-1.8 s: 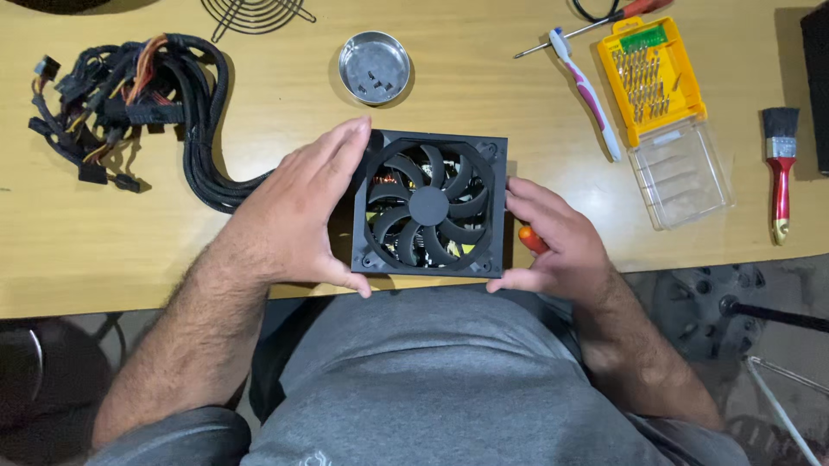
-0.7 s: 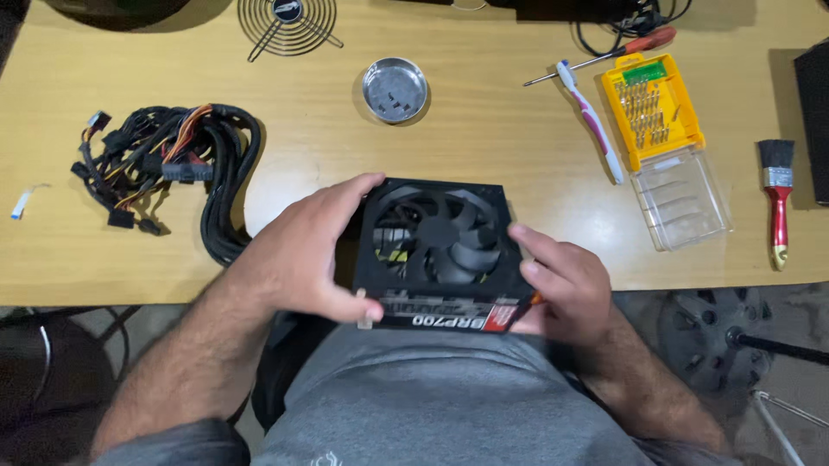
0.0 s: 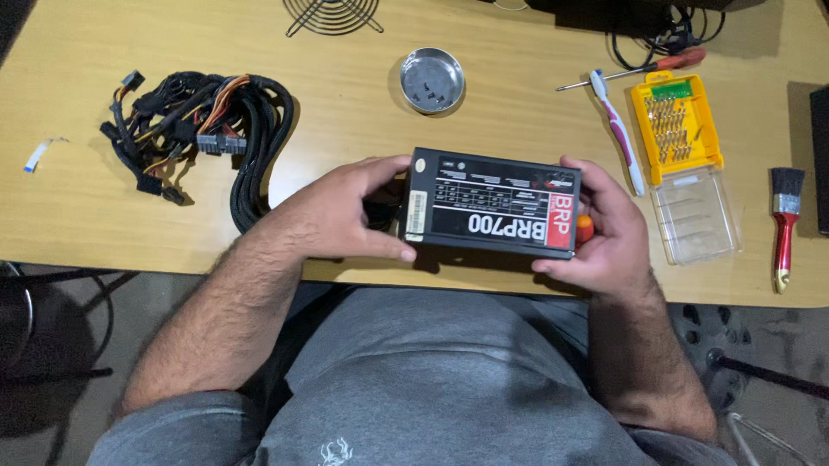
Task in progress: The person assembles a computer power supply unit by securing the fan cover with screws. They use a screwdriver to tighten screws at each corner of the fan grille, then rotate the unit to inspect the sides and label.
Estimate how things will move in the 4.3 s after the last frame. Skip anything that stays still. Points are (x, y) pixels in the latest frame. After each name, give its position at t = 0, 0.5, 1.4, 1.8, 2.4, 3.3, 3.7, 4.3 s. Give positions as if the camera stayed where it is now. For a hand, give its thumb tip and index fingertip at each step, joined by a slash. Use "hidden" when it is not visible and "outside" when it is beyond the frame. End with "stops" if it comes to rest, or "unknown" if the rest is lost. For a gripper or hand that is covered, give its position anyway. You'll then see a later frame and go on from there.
black power supply unit with cables: (490, 205) (498, 199) (505, 227) (505, 243) (483, 239) (470, 229) (468, 224) (484, 223)
orange precision screwdriver: (584, 228) (594, 225) (598, 246) (597, 269) (588, 273) (578, 277) (638, 245) (633, 238)
small metal screwdriver bit: hidden hidden hidden hidden hidden hidden (610, 225) (690, 176)
left hand: (415, 260)/(416, 158) (411, 229)/(419, 158) (399, 234)/(415, 170) (395, 264)/(413, 173) (398, 247)/(420, 171) (405, 229)/(419, 159) (402, 182)/(423, 148) (556, 212)/(580, 168)
right hand: (537, 267)/(572, 163) (573, 273)/(582, 157) (565, 296)/(584, 178) (568, 316)/(585, 201) (522, 313)/(530, 248) (540, 298)/(548, 247) (650, 250)/(659, 238) (622, 252)/(670, 249)

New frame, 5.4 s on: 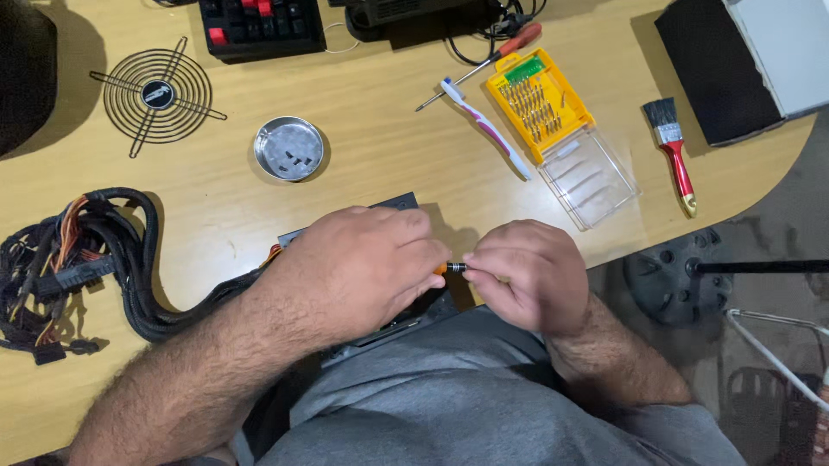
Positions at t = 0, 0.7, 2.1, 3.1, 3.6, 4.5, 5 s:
orange precision screwdriver: (440, 268) (305, 214) (317, 220) stops
small metal screwdriver bit: (468, 268) (489, 175) (459, 145) stops
left hand: (445, 280)/(433, 266) (323, 219)/(324, 194) (331, 226)/(335, 204) stops
right hand: (464, 268)/(468, 260) (496, 180)/(500, 187) (584, 77)/(574, 77) (579, 95)/(574, 93) (563, 106)/(565, 99) (594, 81)/(581, 82) (593, 77)/(584, 59)

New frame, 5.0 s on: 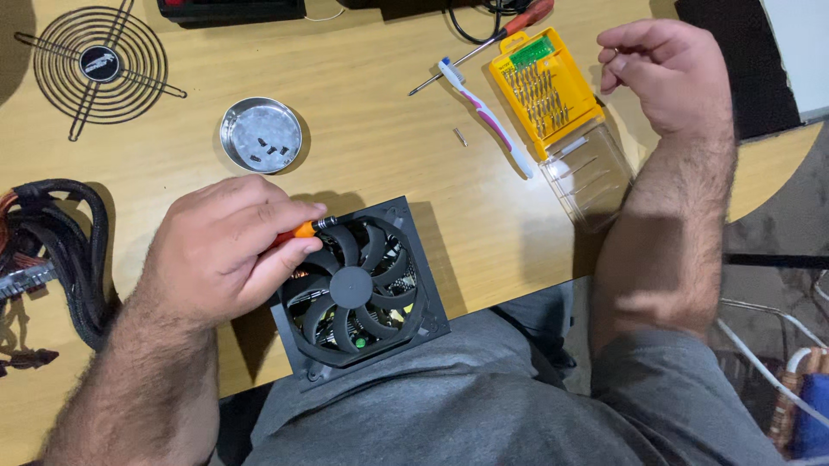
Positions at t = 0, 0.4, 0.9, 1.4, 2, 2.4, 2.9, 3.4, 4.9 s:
orange precision screwdriver: (301, 230) (301, 231) (303, 233) (304, 234) (309, 241) (312, 247) (309, 250) (317, 256) (315, 248)
small metal screwdriver bit: hidden hidden hidden (546, 72) (586, 77) (348, 238) (337, 239) (346, 244) (353, 234)
left hand: (318, 237)/(321, 210) (318, 239)/(321, 211) (321, 239)/(324, 214) (321, 242)/(322, 214) (327, 249)/(330, 220) (325, 258)/(330, 227) (330, 258)/(327, 232) (332, 267)/(333, 246) (329, 256)/(334, 231)
right hand: (610, 63)/(602, 42) (591, 74)/(586, 72) (559, 67)/(547, 55) (553, 68)/(550, 64) (610, 56)/(626, 69) (362, 233)/(360, 227) (345, 231)/(350, 227) (352, 241)/(350, 236) (574, 70)/(577, 74)

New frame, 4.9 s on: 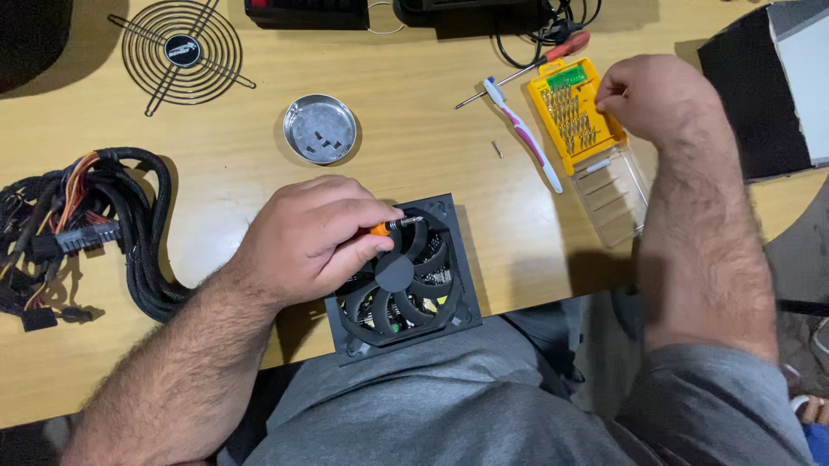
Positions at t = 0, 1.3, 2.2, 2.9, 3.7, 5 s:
orange precision screwdriver: (378, 229) (382, 232) (366, 237) (528, 190) (497, 196) (477, 194)
small metal screwdriver bit: (413, 220) (417, 223) (357, 180) (473, 210) (452, 206) hidden
left hand: (390, 237)/(396, 216) (393, 239)/(399, 218) (376, 242)/(376, 208) (395, 204)/(397, 191) (387, 214)/(398, 209) (392, 211)/(397, 209)
right hand: (604, 102)/(606, 106) (579, 87)/(580, 75) (562, 173)/(563, 164) (544, 203)/(542, 155) (503, 213)/(505, 170) (520, 202)/(487, 194)

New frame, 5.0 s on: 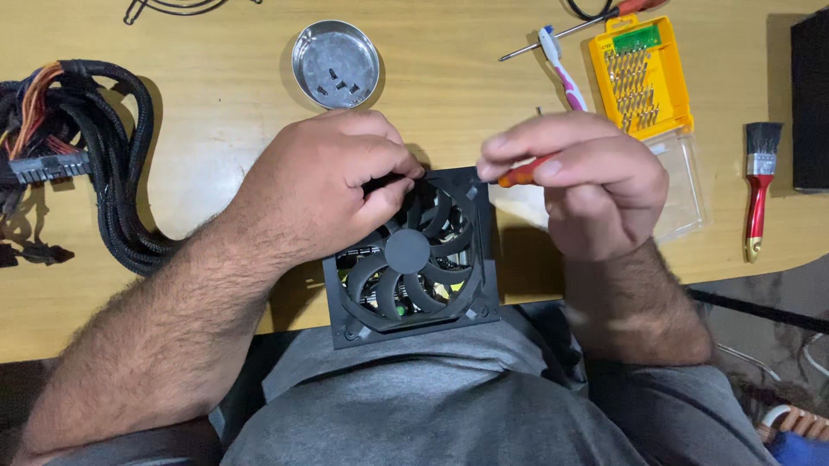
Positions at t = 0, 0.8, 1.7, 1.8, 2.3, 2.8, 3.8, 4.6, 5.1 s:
orange precision screwdriver: (525, 173) (512, 184) (521, 180) (524, 176) (531, 176) (532, 177) (538, 165) stops
right hand: (583, 191)/(538, 174) (557, 185)/(528, 178) (561, 176)/(546, 166) (574, 176)/(547, 166) (537, 227)/(555, 169) (527, 188)/(551, 167) (572, 171)/(558, 139) (570, 177)/(566, 150) (569, 174)/(567, 145)

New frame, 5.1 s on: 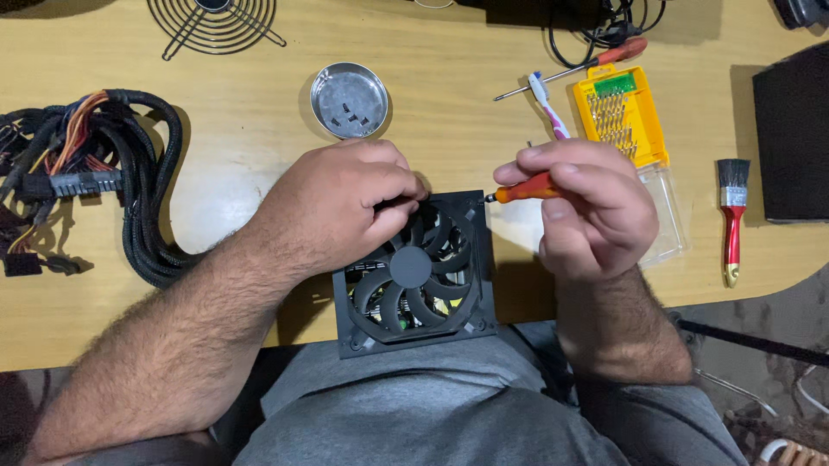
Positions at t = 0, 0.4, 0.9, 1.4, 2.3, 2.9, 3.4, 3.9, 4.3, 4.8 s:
orange precision screwdriver: (531, 189) (592, 185) (512, 207) (507, 213) (538, 202) (534, 201) (523, 196) stops
left hand: (411, 204)/(419, 198) (410, 204)/(421, 199) (409, 205)/(422, 198) (410, 206)/(424, 199) (409, 204)/(423, 201) (410, 205)/(421, 200) (413, 206)/(421, 200) (412, 204)/(425, 199) (412, 205)/(425, 200) (447, 209)/(459, 188)
right hand: (557, 196)/(554, 170) (589, 198)/(592, 201) (486, 208)/(485, 201) (483, 215)/(487, 212) (524, 214)/(570, 194) (513, 213)/(564, 192) (559, 193)/(543, 179) (561, 196)/(554, 182) (558, 198)/(551, 179) (545, 199)/(544, 178)

